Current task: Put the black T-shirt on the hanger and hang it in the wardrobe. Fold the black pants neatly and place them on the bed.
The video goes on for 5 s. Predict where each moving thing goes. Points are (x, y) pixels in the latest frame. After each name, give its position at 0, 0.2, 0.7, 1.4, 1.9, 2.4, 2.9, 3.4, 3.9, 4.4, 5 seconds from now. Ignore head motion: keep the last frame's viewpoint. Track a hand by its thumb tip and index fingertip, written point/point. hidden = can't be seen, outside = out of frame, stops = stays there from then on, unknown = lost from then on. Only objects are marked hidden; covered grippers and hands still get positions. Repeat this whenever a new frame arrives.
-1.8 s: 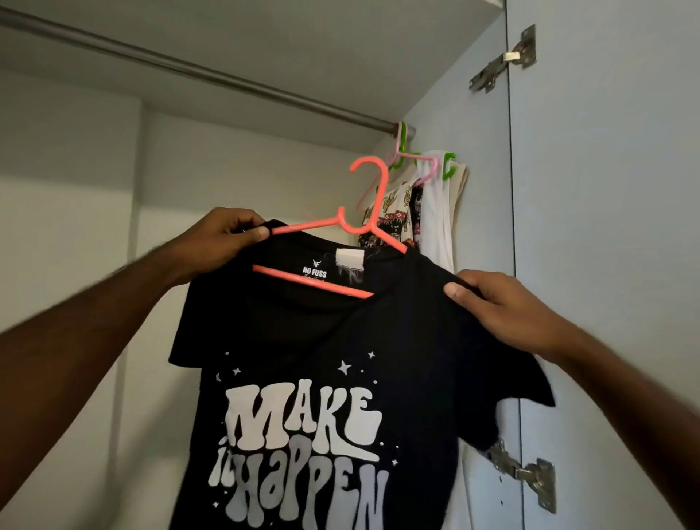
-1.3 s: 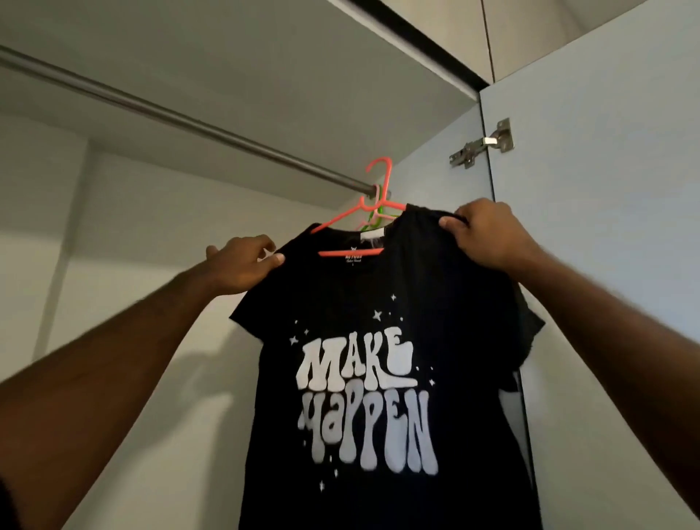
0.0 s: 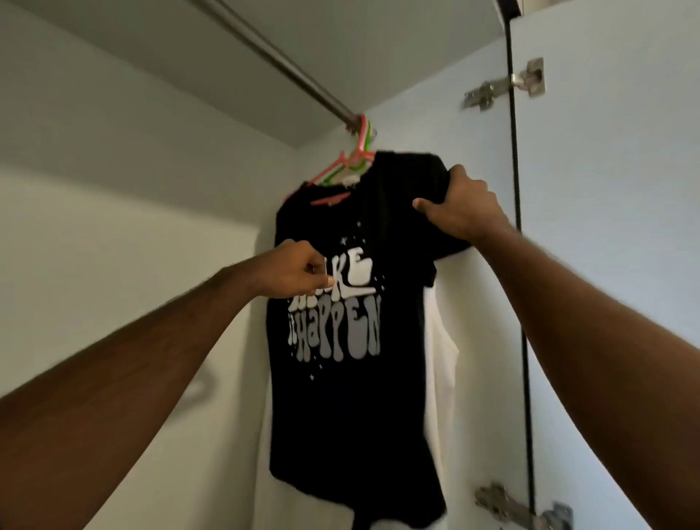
black printed T-shirt: (355, 333) (367, 321) (367, 321) hidden hidden hidden hidden hidden hidden hidden hidden
coral plastic hanger: (354, 158) (367, 174) hidden hidden hidden hidden hidden hidden hidden hidden hidden
left hand: (331, 281)/(315, 292) (410, 373)/(395, 384) outside unknown
right hand: (414, 200)/(447, 185) (457, 310)/(480, 302) outside unknown

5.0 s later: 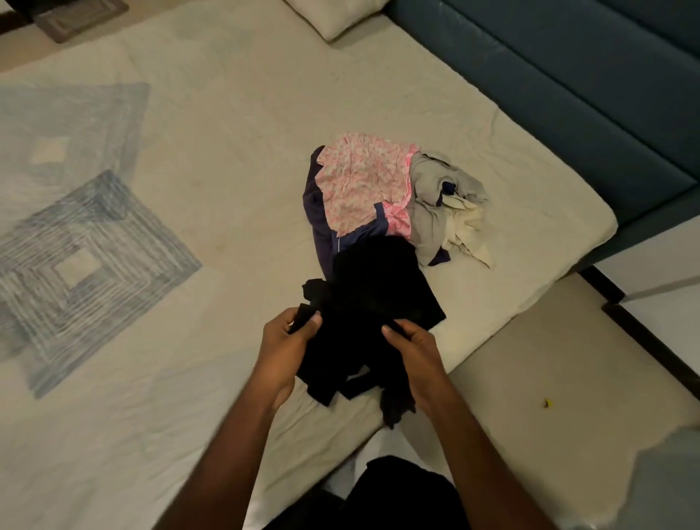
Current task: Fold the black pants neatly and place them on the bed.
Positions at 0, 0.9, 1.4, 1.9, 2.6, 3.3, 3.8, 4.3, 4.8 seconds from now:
black pants with ties: (361, 311) (293, 363) (292, 374) (279, 336) (315, 372) (223, 353) (221, 354) (174, 337) (190, 331)
left hand: (321, 322)/(322, 317) (162, 430)/(166, 389) (144, 361)/(177, 335) (138, 276)/(145, 298) (182, 431)/(202, 436) (237, 298)/(216, 266) (47, 383)/(50, 299) outside outside
right hand: (381, 330)/(376, 324) (321, 351)/(337, 340) (352, 374)/(342, 348) (395, 256)/(408, 234) (422, 242)/(423, 242) (227, 363)/(271, 325) (279, 289)/(284, 333) (320, 325)/(327, 310) (409, 292)/(398, 292)

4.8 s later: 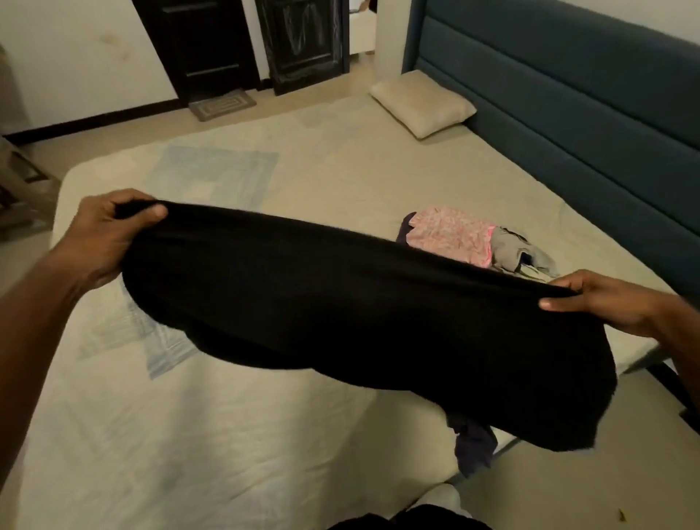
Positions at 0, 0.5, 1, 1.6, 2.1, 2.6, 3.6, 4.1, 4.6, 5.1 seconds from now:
black pants with ties: (366, 311) (327, 180) (333, 297) (350, 357) (372, 334) (390, 333) (386, 335) (391, 327) (394, 324) (361, 336)
left hand: (166, 208)/(168, 211) (125, 134)/(126, 127) (172, 353)/(178, 347) (334, 414)/(333, 406) (451, 330)/(449, 316) (484, 328)/(482, 320) (391, 286)/(395, 271) (406, 281)/(411, 272) (393, 246)/(395, 247) (342, 275)/(342, 270)
right hand: (542, 307)/(529, 309) (533, 131)/(518, 122) (457, 289)/(455, 282) (448, 409)/(451, 405) (492, 373)/(507, 379) (558, 386)/(558, 384) (419, 268)/(424, 274) (425, 277)/(421, 267) (461, 250)/(462, 247) (417, 255)/(416, 246)

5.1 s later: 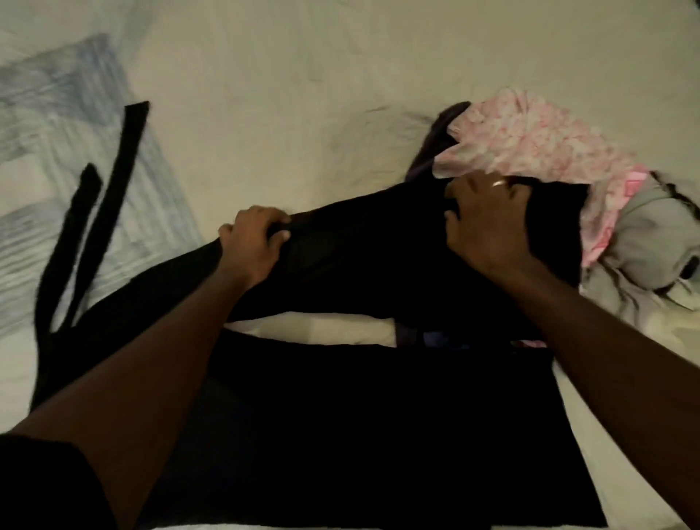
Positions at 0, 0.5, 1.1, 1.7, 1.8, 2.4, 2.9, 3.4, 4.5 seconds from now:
black pants with ties: (295, 377) (255, 385) (188, 398) (202, 381) (204, 380) (222, 426) (232, 438) (266, 429) (311, 418)
left hand: (284, 230)/(288, 218) (42, 343)/(21, 333) (74, 336)/(68, 318) (34, 294)/(46, 323) (19, 290)/(66, 323) (36, 336)/(41, 326) outside (84, 480)/(52, 471) (436, 370)/(422, 333)
right hand: (451, 217)/(455, 195) (202, 243)/(206, 249) (92, 297)/(87, 292) (189, 258)/(201, 246) (186, 253)/(196, 249) (163, 387)/(159, 369) (162, 517)/(154, 492) (217, 517)/(200, 487) (431, 270)/(472, 242)

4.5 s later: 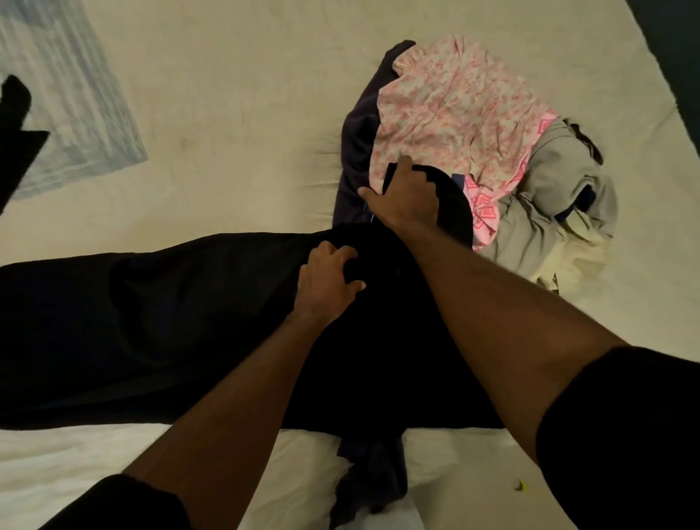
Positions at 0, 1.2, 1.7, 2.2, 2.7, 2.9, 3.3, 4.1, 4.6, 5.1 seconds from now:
black pants with ties: (241, 322) (254, 319) (231, 329) (229, 330) (189, 331) (192, 335) (171, 320) (183, 334) (151, 331) (319, 329)
left hand: (364, 283)/(354, 251) (309, 386)/(315, 373) (326, 398)/(323, 375) (321, 398)/(335, 313) (216, 326)/(230, 326) outside/(96, 328) outside (77, 382)/(68, 310) (116, 386)/(93, 289) (298, 384)/(279, 290)
right hand: (364, 189)/(403, 167) (491, 395)/(485, 395) (478, 379)/(508, 376) (459, 341)/(458, 341) (252, 329)/(271, 285) (69, 327)/(98, 273) outside (210, 343)/(254, 339) (217, 320)/(222, 324) (384, 298)/(387, 291)

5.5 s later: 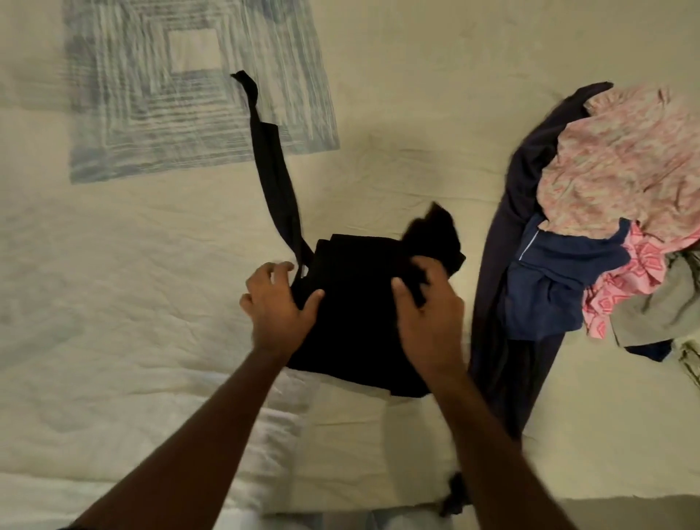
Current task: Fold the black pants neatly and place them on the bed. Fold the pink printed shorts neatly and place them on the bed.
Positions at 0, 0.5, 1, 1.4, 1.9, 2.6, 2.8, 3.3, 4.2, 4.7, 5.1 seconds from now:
black pants with ties: (366, 311) (365, 305) (358, 313) (336, 263) (258, 132) (243, 126) stops
pink floral printed shorts: (626, 164) (626, 164) (626, 164) (626, 164) (626, 164) (626, 164) (626, 164) (626, 164) (586, 185) (442, 283) (365, 318)
left hand: (319, 289)/(291, 271) (274, 253)/(295, 277) (340, 286)/(308, 279) (306, 237)/(292, 227) (217, 134)/(177, 103) (350, 161)/(340, 158) (423, 172)/(418, 172) (542, 218)/(534, 218) (496, 250)/(485, 260) (380, 334)/(390, 306) (296, 353)/(294, 341)
right hand: (398, 280)/(407, 263) (287, 278)/(300, 256) (382, 289)/(403, 284) (364, 222)/(372, 210) (286, 123)/(301, 92) (380, 167)/(386, 162) (465, 181)/(466, 184) (568, 222)/(566, 220) (441, 336)/(445, 344) (448, 347)/(449, 345) (423, 294)/(413, 268)

